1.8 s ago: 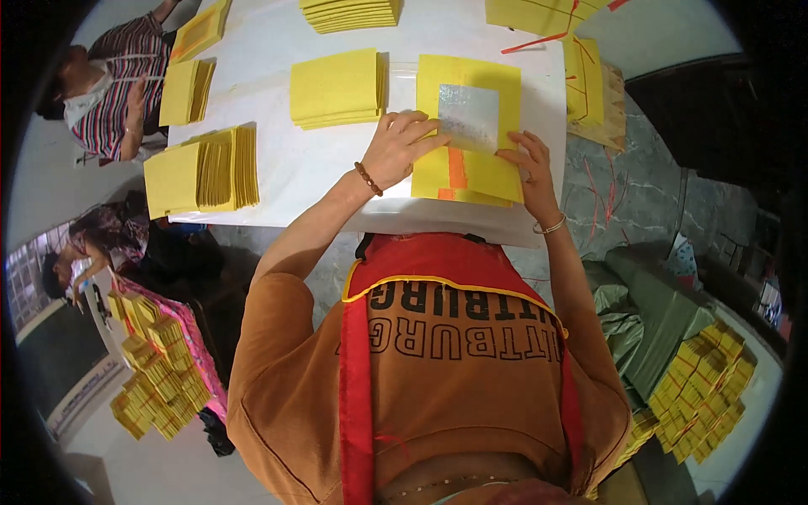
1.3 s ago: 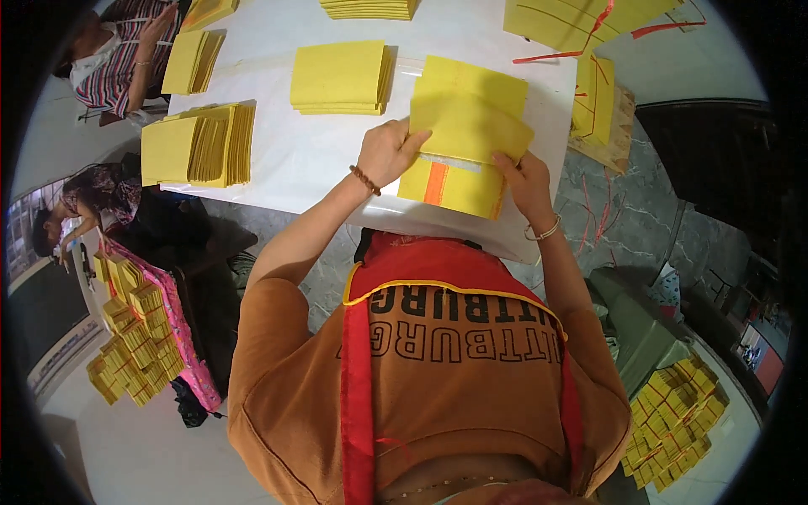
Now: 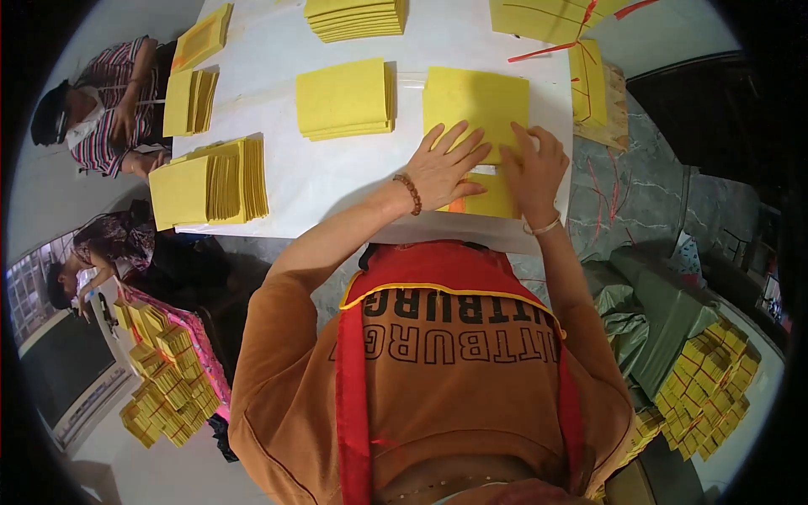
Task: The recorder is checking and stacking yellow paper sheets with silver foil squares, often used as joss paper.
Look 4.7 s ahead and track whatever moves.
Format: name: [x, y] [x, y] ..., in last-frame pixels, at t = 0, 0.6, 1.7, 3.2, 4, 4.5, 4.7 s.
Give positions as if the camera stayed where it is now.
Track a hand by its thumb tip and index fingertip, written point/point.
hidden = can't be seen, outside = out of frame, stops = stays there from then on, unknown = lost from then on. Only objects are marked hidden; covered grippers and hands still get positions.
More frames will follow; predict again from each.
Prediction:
yellow joss paper sheets with silver foil: [475, 131] [469, 120] [347, 103] [343, 101] [343, 96] stops
left hand: [480, 187]/[486, 148] [462, 144]/[482, 115] [349, 130]/[361, 101] [345, 124]/[358, 97] [367, 137]/[381, 96] [441, 207]/[453, 179] [444, 198]/[449, 183]
right hand: [507, 152]/[513, 130] [544, 153]/[544, 130] [528, 491]/[529, 472] [540, 326]/[445, 294] [512, 174]/[517, 154] [503, 177]/[503, 162] [510, 171]/[506, 160]

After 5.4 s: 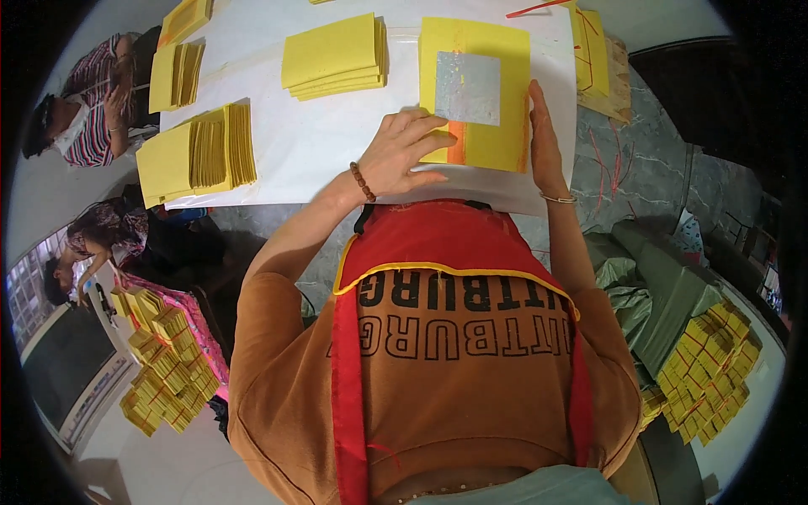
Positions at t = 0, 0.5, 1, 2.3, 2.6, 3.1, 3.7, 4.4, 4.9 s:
yellow joss paper sheets with silver foil: [472, 91] [473, 89] [473, 89] [472, 118] [477, 101] [468, 98] [469, 98] [467, 87] [336, 54]
left hand: [442, 169]/[448, 143] [450, 159]/[448, 144] [441, 138]/[443, 136] [417, 140]/[442, 129] [432, 115]/[423, 122] [428, 109]/[419, 95] [471, 173]/[481, 126] [458, 116]/[476, 86] [327, 79]/[353, 50]
right hand: [540, 116]/[526, 88] [534, 113]/[506, 92] [539, 106]/[503, 99] [518, 149]/[513, 140] [514, 119]/[512, 108] [505, 107]/[512, 89] [501, 117]/[514, 90] [557, 110]/[563, 84] [495, 133]/[493, 113]

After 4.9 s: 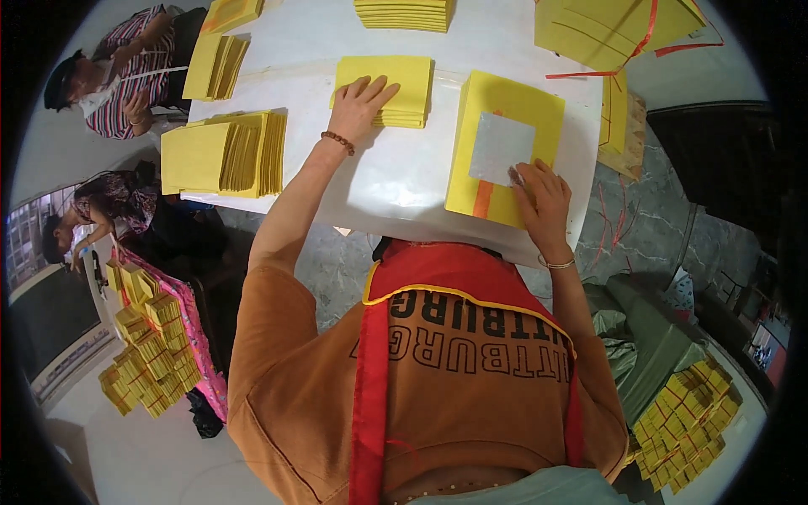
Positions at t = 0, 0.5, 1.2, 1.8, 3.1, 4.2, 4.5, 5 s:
left hand: [367, 106]/[397, 83] [370, 120]/[395, 80] [478, 201]/[481, 187] [474, 172]/[473, 175] [466, 218]/[494, 198] [472, 188]/[473, 185] [475, 197]/[495, 191] [467, 217]/[492, 200]
right hand: [517, 189]/[519, 170] [504, 193]/[510, 173] [549, 168]/[524, 166] [561, 167]/[530, 159] [528, 192]/[527, 168] [539, 182]/[538, 157] [531, 184]/[533, 165] [533, 189]/[531, 172]

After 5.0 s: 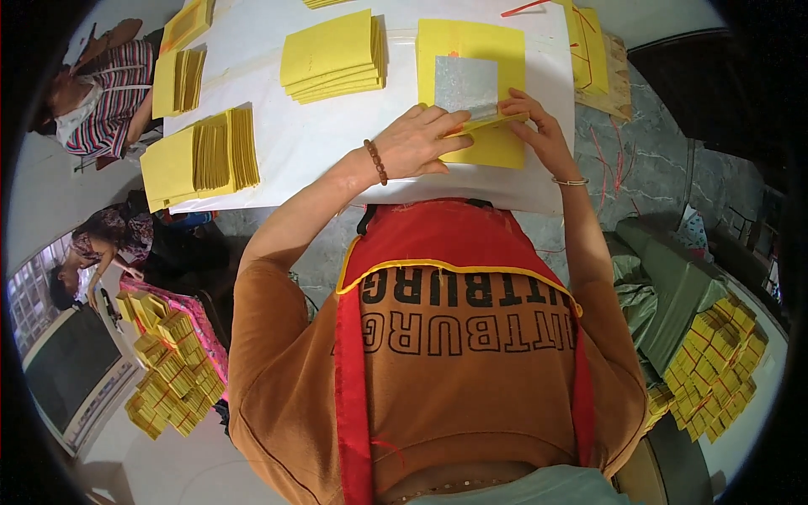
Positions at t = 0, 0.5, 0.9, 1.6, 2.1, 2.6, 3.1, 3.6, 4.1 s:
yellow joss paper sheets with silver foil: [470, 86] [470, 79] [470, 80] [467, 115] [472, 125] [477, 102] [467, 102] stops
left hand: [445, 169]/[466, 145] [445, 130]/[448, 116] [445, 121]/[422, 63] [428, 150]/[442, 133] [445, 156]/[439, 108] [436, 129]/[436, 119] [430, 125]/[417, 94] [429, 120]/[418, 76] [474, 179]/[482, 135]
right hand: [510, 127]/[504, 111] [516, 132]/[511, 101] [511, 120]/[508, 105] [514, 163]/[509, 139] [504, 145]/[514, 105] [497, 136]/[501, 113] [503, 120]/[508, 97] [503, 118]/[509, 100] [490, 140]/[502, 109]

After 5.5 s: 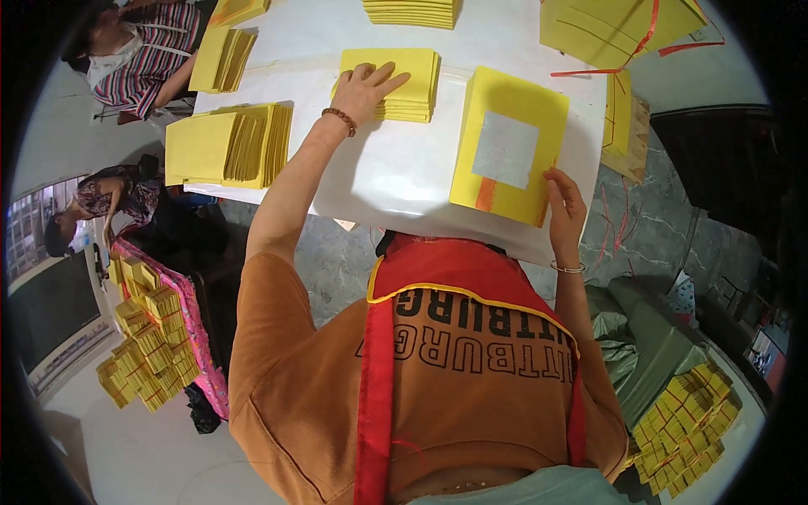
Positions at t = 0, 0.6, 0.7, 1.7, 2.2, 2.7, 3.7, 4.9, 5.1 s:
yellow joss paper sheets with silver foil: [386, 78] [386, 76] [388, 76] [381, 61] stops
left hand: [371, 94]/[406, 72] [387, 117]/[410, 73] [389, 116]/[413, 73] [474, 185]/[475, 181] [468, 177]/[470, 179] [470, 190]/[483, 169] [465, 148]/[457, 153] [491, 207]/[506, 169] [495, 191]/[511, 159]
right hand: [552, 184]/[549, 172] [527, 191]/[530, 175] [527, 191]/[530, 175] [554, 176]/[533, 170] [561, 180]/[538, 168] [536, 187]/[537, 170] [532, 171]/[540, 153] [498, 198]/[517, 165] [536, 178]/[536, 157]

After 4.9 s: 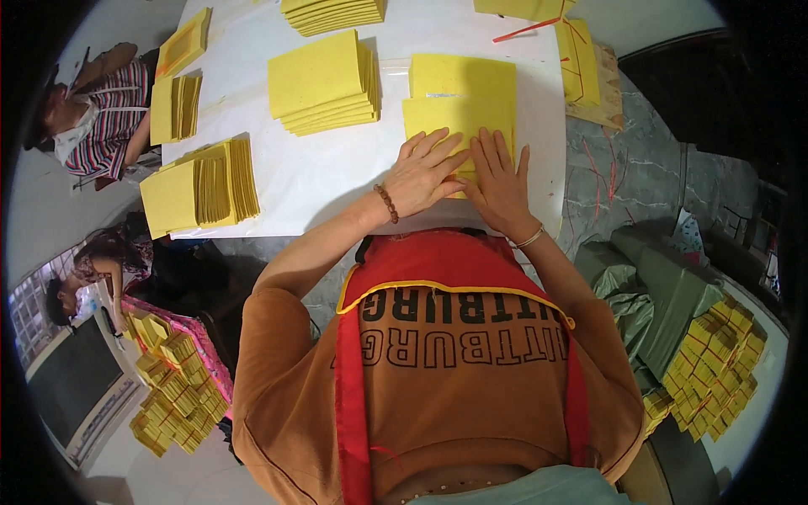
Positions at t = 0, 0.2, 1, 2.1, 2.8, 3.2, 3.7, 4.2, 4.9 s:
yellow joss paper sheets with silver foil: [458, 133] [459, 130] [330, 85] [319, 71] stops
yellow joss paper sheets with silver foil: hidden hidden [462, 125] [460, 123] [459, 122] [460, 119] [461, 153] [461, 133] [459, 133]
left hand: [459, 190]/[465, 148] [459, 173]/[468, 137] [327, 116]/[343, 84] [433, 191]/[444, 165] [429, 163]/[430, 164] [434, 174]/[437, 159] [412, 183]/[429, 175] [421, 143]/[413, 145] [460, 202]/[466, 156]
right hand: [464, 178]/[476, 141] [498, 150]/[494, 128] [522, 140]/[516, 128] [497, 156]/[499, 141] [518, 139]/[502, 139] [501, 167]/[499, 151] [505, 189]/[503, 177] [498, 148]/[509, 123] [495, 146]/[502, 126]

